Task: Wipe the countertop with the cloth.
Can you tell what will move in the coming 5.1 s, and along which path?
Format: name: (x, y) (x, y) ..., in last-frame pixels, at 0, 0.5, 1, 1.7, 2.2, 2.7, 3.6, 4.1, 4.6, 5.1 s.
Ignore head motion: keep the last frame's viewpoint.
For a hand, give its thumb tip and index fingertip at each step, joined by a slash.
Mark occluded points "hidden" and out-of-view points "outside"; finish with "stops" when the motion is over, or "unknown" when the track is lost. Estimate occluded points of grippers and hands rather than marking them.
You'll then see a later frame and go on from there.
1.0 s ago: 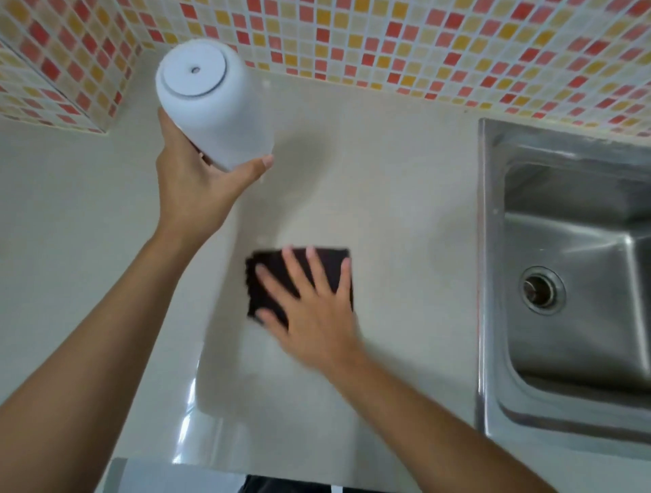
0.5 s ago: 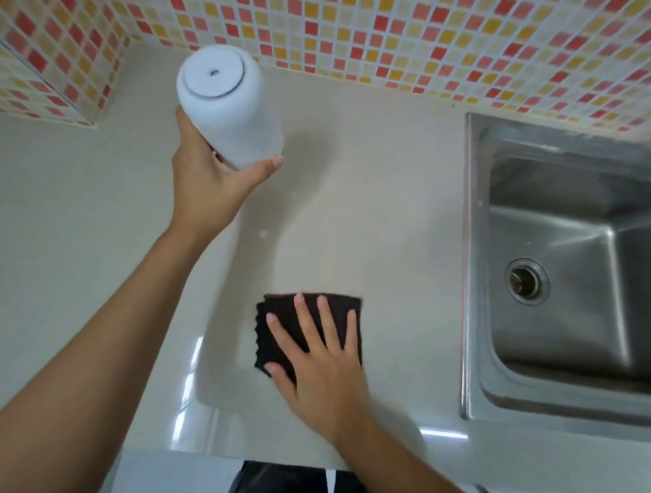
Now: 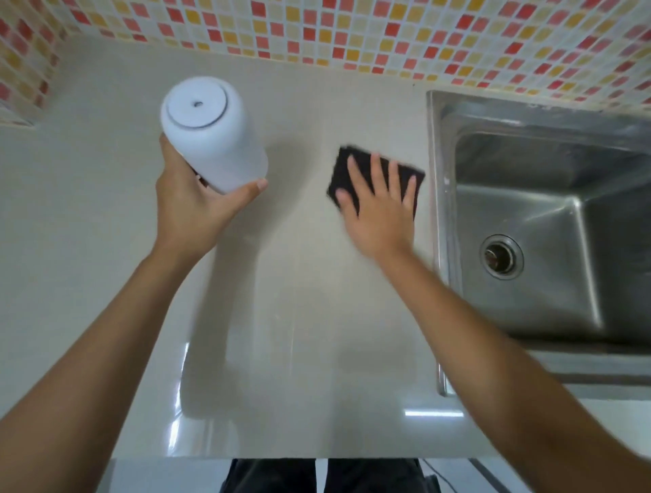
white cylindrical humidifier: (215, 135) (192, 119) (173, 101) (240, 127) (214, 99) (215, 136) (304, 209) stops
dark cleaning cloth: (376, 183) (340, 154) (335, 202) (394, 155) (314, 317) (319, 217) (402, 226) (425, 254) (584, 280) outside
left hand: (262, 177)/(193, 120) (245, 163)/(169, 107) (232, 146)/(146, 87) (284, 176)/(222, 117) (263, 146)/(189, 85) (267, 179)/(193, 129) (335, 244)/(284, 192) (338, 302)/(342, 295) (611, 218)/(580, 230) outside
right hand: (344, 193)/(357, 163) (304, 164)/(317, 132) (294, 214)/(309, 177) (365, 166)/(376, 135) (282, 359)/(277, 310) (285, 235)/(304, 196) (384, 238)/(391, 211) (414, 270)/(469, 211) (612, 272)/outside outside

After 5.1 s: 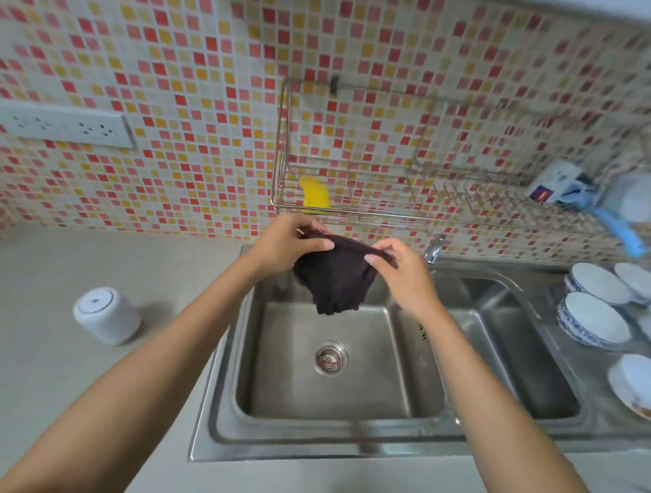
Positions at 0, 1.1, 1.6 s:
dark cleaning cloth: (338, 271) (376, 205) (372, 202)
left hand: (333, 240)/(329, 240) (374, 190)/(366, 179) (357, 195)/(352, 190)
right hand: (367, 257)/(370, 253) (382, 193)/(386, 173) (389, 201)/(384, 198)

